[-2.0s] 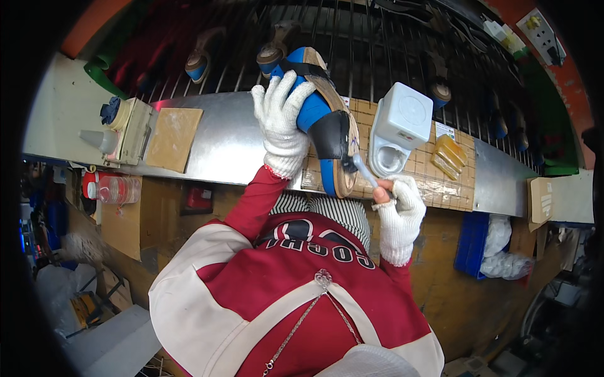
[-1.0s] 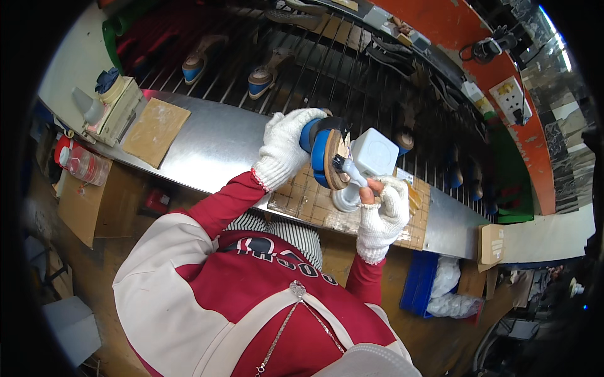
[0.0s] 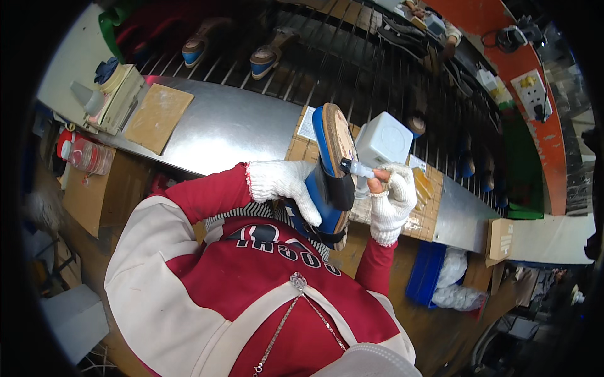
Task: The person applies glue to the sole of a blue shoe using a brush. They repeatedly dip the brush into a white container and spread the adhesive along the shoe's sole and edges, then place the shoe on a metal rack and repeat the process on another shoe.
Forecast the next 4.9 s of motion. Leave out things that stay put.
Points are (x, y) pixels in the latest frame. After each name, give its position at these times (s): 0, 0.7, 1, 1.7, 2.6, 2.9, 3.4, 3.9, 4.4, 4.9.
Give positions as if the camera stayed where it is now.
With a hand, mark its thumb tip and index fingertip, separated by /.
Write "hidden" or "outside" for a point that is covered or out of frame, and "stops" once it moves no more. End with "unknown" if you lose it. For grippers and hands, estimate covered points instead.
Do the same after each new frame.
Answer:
small white-handled glue brush: (361, 170) (372, 189) (374, 198) (358, 150) (357, 163) (354, 171) (369, 147) (359, 152) (371, 129) (350, 149)
black-strap sandal on blue last: (330, 174) (295, 161) (293, 161) (324, 169) (326, 160) (327, 150) (331, 149) (324, 148) (324, 144) (311, 145)
left hand: (317, 227)/(341, 197) (268, 117)/(298, 129) (264, 124)/(300, 136) (317, 176)/(325, 153) (320, 145)/(332, 141) (321, 131)/(333, 125) (326, 131)/(336, 127) (318, 125)/(333, 125) (311, 114)/(336, 121) (293, 113)/(321, 118)
right hand: (364, 179)/(374, 172) (383, 206)/(388, 205) (383, 206)/(385, 206) (367, 170)/(374, 164) (366, 177)/(375, 170) (363, 185)/(372, 178) (376, 165)/(385, 159) (371, 170)/(380, 163) (378, 153)/(380, 153) (359, 171)/(362, 169)

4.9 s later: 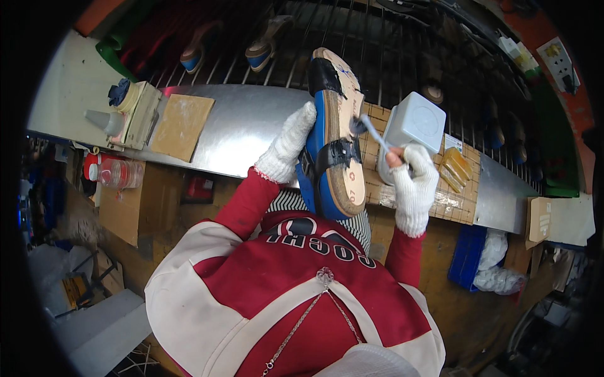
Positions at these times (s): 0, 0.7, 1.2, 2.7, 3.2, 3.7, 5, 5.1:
small white-handled glue brush: (375, 133) (367, 158) (374, 168) (314, 150) (326, 159) (352, 135) (419, 149) (421, 149)
black-strap sandal on blue last: (333, 134) (322, 134) (320, 128) (296, 183) (276, 206) (271, 183) (313, 50) (314, 49)
left hand: (307, 104)/(341, 104) (314, 108)/(317, 106) (316, 94)/(321, 100) (304, 140)/(342, 151) (320, 181)/(344, 232) (282, 175)/(338, 204) (300, 57)/(317, 61) (303, 56)/(320, 60)
right hand: (387, 155)/(390, 153) (380, 177)/(388, 169) (384, 178)/(389, 169) (330, 153)/(331, 137) (342, 158)/(345, 143) (371, 144)/(373, 138) (422, 169)/(425, 169) (423, 168)/(426, 168)

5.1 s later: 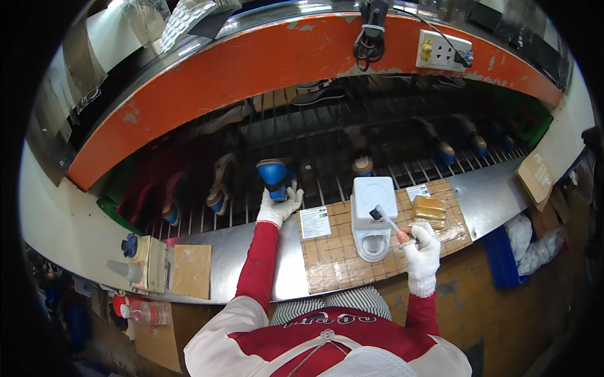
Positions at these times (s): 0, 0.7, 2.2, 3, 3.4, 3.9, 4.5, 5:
small white-handled glue brush: (388, 220) (388, 143) (358, 219) (390, 243) (392, 243) (350, 259) (339, 209) (340, 218)
black-strap sandal on blue last: (361, 158) (361, 158) (316, 261) (249, 275) (307, 262) (316, 254) stops
left hand: (270, 182)/(285, 180) (264, 193)/(294, 187) (302, 272)/(315, 244) (273, 267)/(271, 248) (278, 244)/(278, 226) (319, 252)/(293, 238) (324, 263)/(314, 259) (320, 256)/(317, 258)
right hand: (397, 234)/(401, 232) (391, 161)/(390, 169) (361, 248)/(368, 236) (407, 250)/(409, 249) (405, 248)/(404, 247) (364, 269)/(366, 257) (358, 224)/(361, 214) (362, 224)/(363, 214)

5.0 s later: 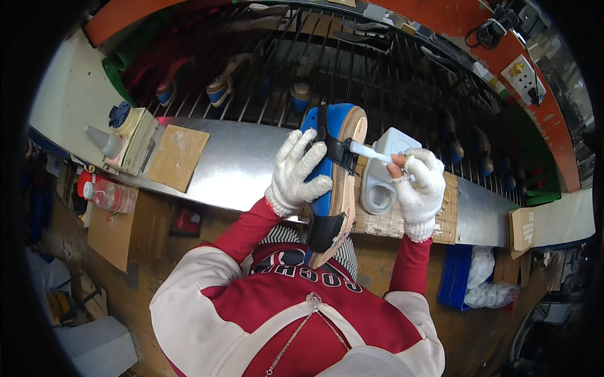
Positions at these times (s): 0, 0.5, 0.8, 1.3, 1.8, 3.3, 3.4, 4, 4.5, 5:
small white-handled glue brush: (370, 153) (375, 151) (373, 157) (362, 183) (370, 174) (366, 206) (368, 199) (375, 196) (373, 170) (362, 152)
black-strap sandal on blue last: (333, 181) (336, 181) (337, 181) (336, 177) (337, 171) (338, 162) (339, 163) (345, 164) (351, 153) (349, 189)
left hand: (329, 183)/(337, 180) (331, 179)/(341, 175) (333, 178)/(342, 174) (333, 171)/(336, 157) (332, 163)/(332, 149) (332, 150)/(336, 122) (332, 150)/(336, 122) (334, 148)/(338, 112) (351, 183)/(346, 140) (341, 249)/(361, 208)
right hand: (387, 168)/(394, 159) (393, 164)/(400, 156) (393, 170)/(400, 160) (377, 194)/(384, 184) (378, 196)/(381, 191) (374, 224)/(379, 217) (376, 217)/(381, 211) (379, 209)/(388, 199) (381, 182)/(390, 170) (374, 157)/(377, 143)

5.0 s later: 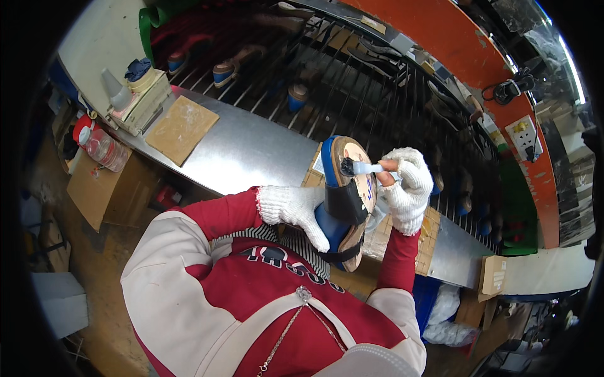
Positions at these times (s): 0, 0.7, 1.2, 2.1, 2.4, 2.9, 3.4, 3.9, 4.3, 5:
small white-handled glue brush: (366, 169) (381, 222) (373, 225) (371, 190) (374, 173) (375, 170) (379, 181) (362, 202) (359, 194) (356, 203)
black-strap sandal on blue last: (345, 200) (329, 199) (296, 188) (336, 202) (335, 200) (335, 198) (339, 199) (333, 197) stops
left hand: (327, 254)/(351, 221) (306, 181)/(338, 180) (285, 160)/(311, 169) (339, 195)/(339, 185) (342, 201)/(339, 184) (340, 196)/(340, 182) (341, 184)/(345, 181) (332, 177)/(336, 174) (333, 186)/(333, 178) (336, 183)/(335, 177)
right hand: (375, 176)/(381, 163) (387, 237)/(389, 234) (381, 241)/(384, 241) (379, 209)/(385, 205) (383, 191)/(389, 188) (384, 185)/(390, 181) (383, 202)/(388, 197) (371, 219)/(371, 217) (365, 214)/(370, 211) (367, 220)/(374, 214)

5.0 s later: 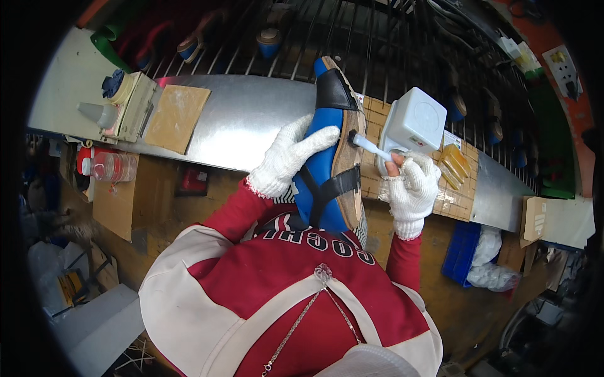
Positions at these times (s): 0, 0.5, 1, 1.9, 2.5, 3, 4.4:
small white-handled glue brush: (371, 147) (365, 165) (359, 174) (359, 173) (357, 168) (373, 143) (373, 92)
black-strap sandal on blue last: (334, 147) (331, 137) (323, 135) (308, 133) (305, 132) (322, 133) (317, 121)
left hand: (335, 130)/(339, 121) (335, 120)/(333, 111) (324, 108)/(328, 105) (306, 108)/(307, 105) (295, 96)/(304, 102) (311, 89)/(336, 106) (300, 91)/(332, 101)
right hand: (387, 166)/(394, 158) (384, 180)/(391, 174) (378, 185)/(385, 176) (376, 187)/(382, 179) (369, 180)/(373, 169) (379, 155)/(385, 143) (393, 119)/(400, 119)

